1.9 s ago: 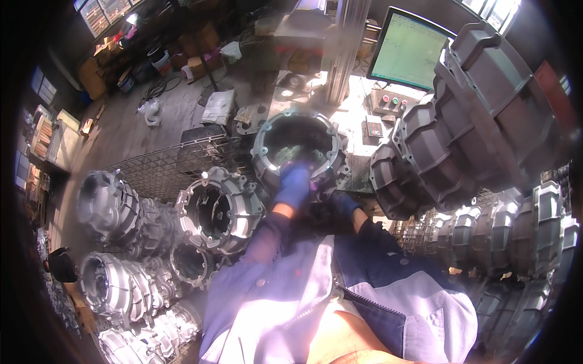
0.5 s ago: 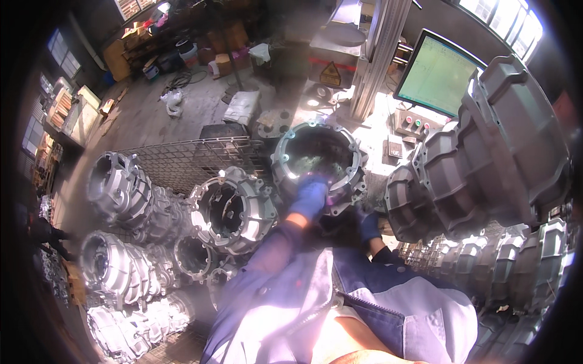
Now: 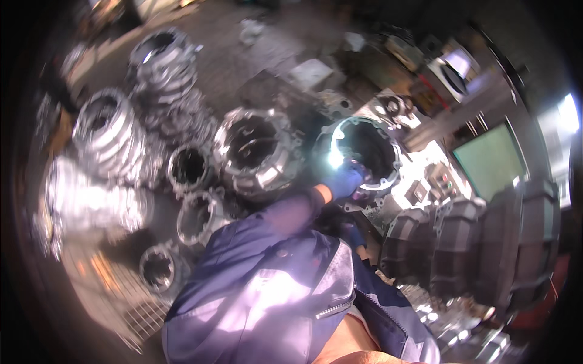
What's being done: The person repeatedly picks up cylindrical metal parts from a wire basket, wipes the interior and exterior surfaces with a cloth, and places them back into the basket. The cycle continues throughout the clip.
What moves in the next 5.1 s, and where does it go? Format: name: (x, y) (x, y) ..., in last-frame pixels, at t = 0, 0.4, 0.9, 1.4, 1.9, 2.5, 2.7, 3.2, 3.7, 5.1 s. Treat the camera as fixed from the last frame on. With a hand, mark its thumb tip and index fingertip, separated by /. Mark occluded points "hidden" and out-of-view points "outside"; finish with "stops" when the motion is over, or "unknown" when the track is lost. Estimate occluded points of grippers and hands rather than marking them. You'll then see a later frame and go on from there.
cast aluminium bell housing: (162, 269) (162, 269) (162, 269) (163, 275) (146, 263) (158, 216) (156, 218) (162, 225) (169, 257) (174, 265)
cast aluminium bell housing: hidden hidden hidden hidden (157, 285) (170, 266) (168, 255) (186, 261) (162, 271) hidden
left hand: (360, 191)/(367, 177) (266, 218)/(262, 204) (104, 306)/(92, 306) (97, 302)/(89, 303) (170, 287)/(164, 283) (171, 262)/(170, 261) (174, 260)/(171, 256) (199, 275)/(200, 273) (176, 274)/(170, 268) (170, 281)/(160, 274)
right hand: (329, 217)/(325, 216) (293, 252)/(289, 248) (216, 263)/(213, 265) (178, 294)/(167, 280) (151, 256)/(147, 252) (160, 218)/(162, 221) (158, 220)/(159, 222) (164, 226)/(165, 225) (183, 254)/(175, 249) (204, 267)/(209, 267)

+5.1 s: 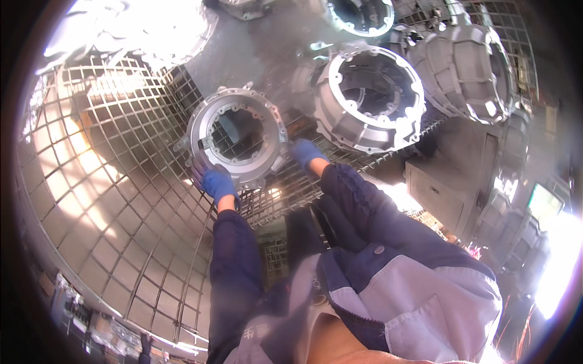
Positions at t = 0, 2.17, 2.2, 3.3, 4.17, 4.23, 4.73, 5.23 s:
cast aluminium bell housing: (515, 144) (515, 144) (515, 144) (515, 144) (515, 144) (515, 144) (519, 149) (498, 135)
cast aluminium bell housing: (369, 98) (226, 153) (224, 154) (214, 180) hidden hidden hidden hidden
cast aluminium bell housing: hidden (358, 119) (358, 119) (302, 113) (220, 142) (217, 138) (222, 163) (222, 163)
left hand: (216, 164)/(201, 149) (162, 304)/(137, 311) (163, 304)/(138, 310) (305, 195)/(299, 177) (195, 205)/(196, 196) (192, 206)/(195, 195) (413, 156)/(409, 131) (486, 164)/(490, 157)
right hand: (290, 149)/(293, 149) (245, 183)/(246, 171) (249, 180)/(250, 166) (411, 106)/(378, 105) (329, 175)/(327, 171) (342, 173)/(341, 168) (512, 172)/(517, 169) (502, 149)/(506, 144)

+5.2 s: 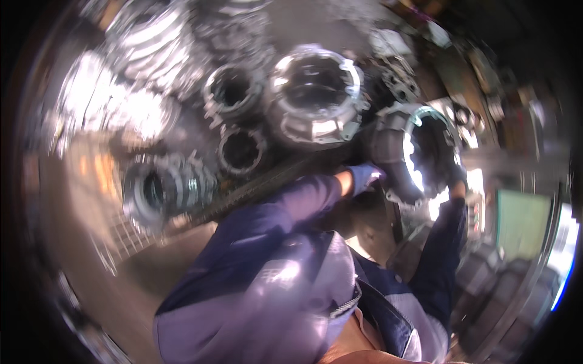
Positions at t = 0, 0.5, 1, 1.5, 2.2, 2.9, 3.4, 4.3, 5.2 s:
cast aluminium bell housing: (416, 153) (427, 156) (289, 140) (147, 195) (139, 192) stops
cast aluminium bell housing: (87, 91) (87, 91) (87, 91) (87, 91) (87, 91) (78, 91) (66, 91) (289, 206) (404, 153)
left hand: (374, 190)/(384, 181) (384, 187)/(387, 188) (257, 224)/(263, 215) (157, 236)/(156, 228) (95, 197)/(95, 202) (95, 204)/(95, 206) (96, 201)/(93, 202) (253, 235)/(262, 224) (360, 133)/(366, 139)
right hand: (443, 170)/(449, 162) (462, 177)/(464, 177) (349, 127)/(348, 130) (158, 169)/(159, 157) (97, 127)/(98, 120) (66, 111)/(68, 103) (39, 97)/(43, 88) (362, 240)/(349, 218) (459, 156)/(454, 141)

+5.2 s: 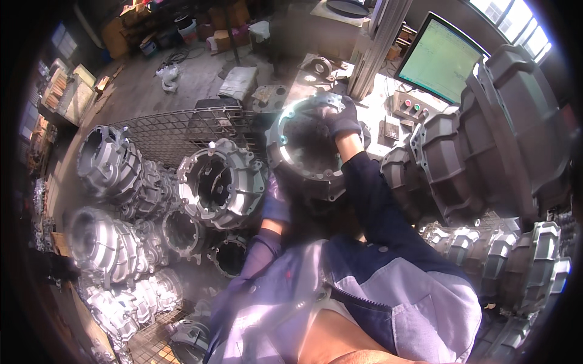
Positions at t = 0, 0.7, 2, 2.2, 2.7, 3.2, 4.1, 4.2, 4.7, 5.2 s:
left hand: (269, 175)/(280, 170) (319, 170)/(315, 148) (306, 170)/(303, 162) (306, 170)/(305, 162) (308, 170)/(306, 161) (304, 171)/(303, 160) (304, 174)/(303, 162) (302, 175)/(304, 162) (305, 175)/(303, 163) (307, 170)/(304, 162)
right hand: (345, 97)/(330, 93) (349, 183)/(345, 185) (319, 194)/(315, 199) (322, 192)/(314, 196) (324, 188)/(315, 193) (323, 190)/(315, 194) (373, 137)/(383, 129) (377, 137)/(380, 136) (375, 139)/(380, 136) (356, 177)/(359, 178)

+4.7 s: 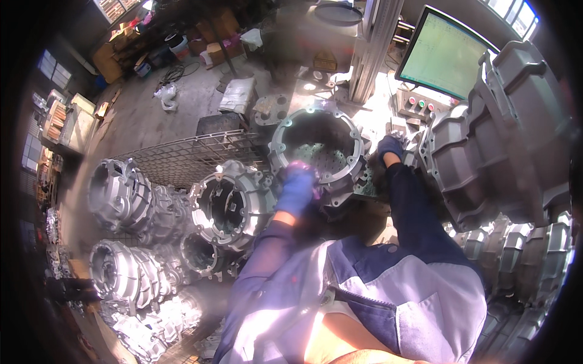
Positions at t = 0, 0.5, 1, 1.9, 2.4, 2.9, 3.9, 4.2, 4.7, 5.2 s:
cast aluminium bell housing: (318, 153) (318, 153) (317, 151) (318, 152) (317, 151) (318, 152) (330, 167) (344, 227) (220, 352) outside
left hand: (316, 189)/(312, 177) (318, 184)/(314, 176) (328, 169)/(327, 161) (321, 182)/(314, 174) (347, 188)/(337, 168) (342, 189)/(335, 175) (356, 194)/(344, 187) (310, 248)/(299, 228) outside outside
right hand: (382, 141)/(387, 137) (367, 185)/(370, 184) (348, 187)/(349, 183) (335, 213)/(332, 211) (335, 215)/(330, 211) (337, 222)/(330, 215) (356, 228)/(347, 223) (369, 230)/(359, 227) (254, 333)/(248, 331) (213, 357)/(212, 355)

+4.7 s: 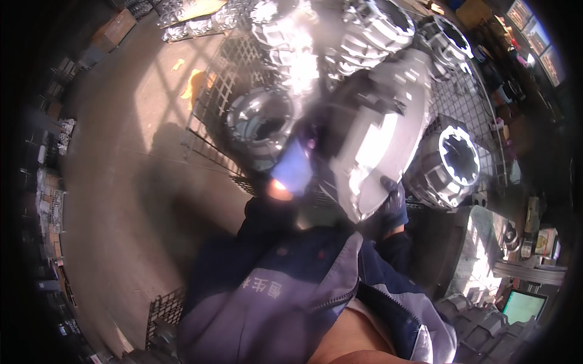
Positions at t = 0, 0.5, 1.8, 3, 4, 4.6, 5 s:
cast aluminium bell housing: (373, 135) (261, 109) (262, 104) (262, 104) (262, 104) hidden hidden
cast aluminium bell housing: (282, 23) (282, 23) (287, 18) (422, 180) (481, 242) (476, 243) (471, 238)
left hand: (305, 140)/(306, 126) (220, 132)/(222, 127) (210, 88)/(208, 94) (382, 180)/(400, 108) (455, 238)/(473, 221) (466, 249)/(477, 243) (465, 241)/(472, 238)
right hand: (386, 180)/(378, 171) (306, 109)/(306, 109) (264, 26)/(270, 24) (467, 177)/(449, 183) (483, 242)/(484, 243) (441, 259)/(444, 261) (430, 253)/(433, 259)

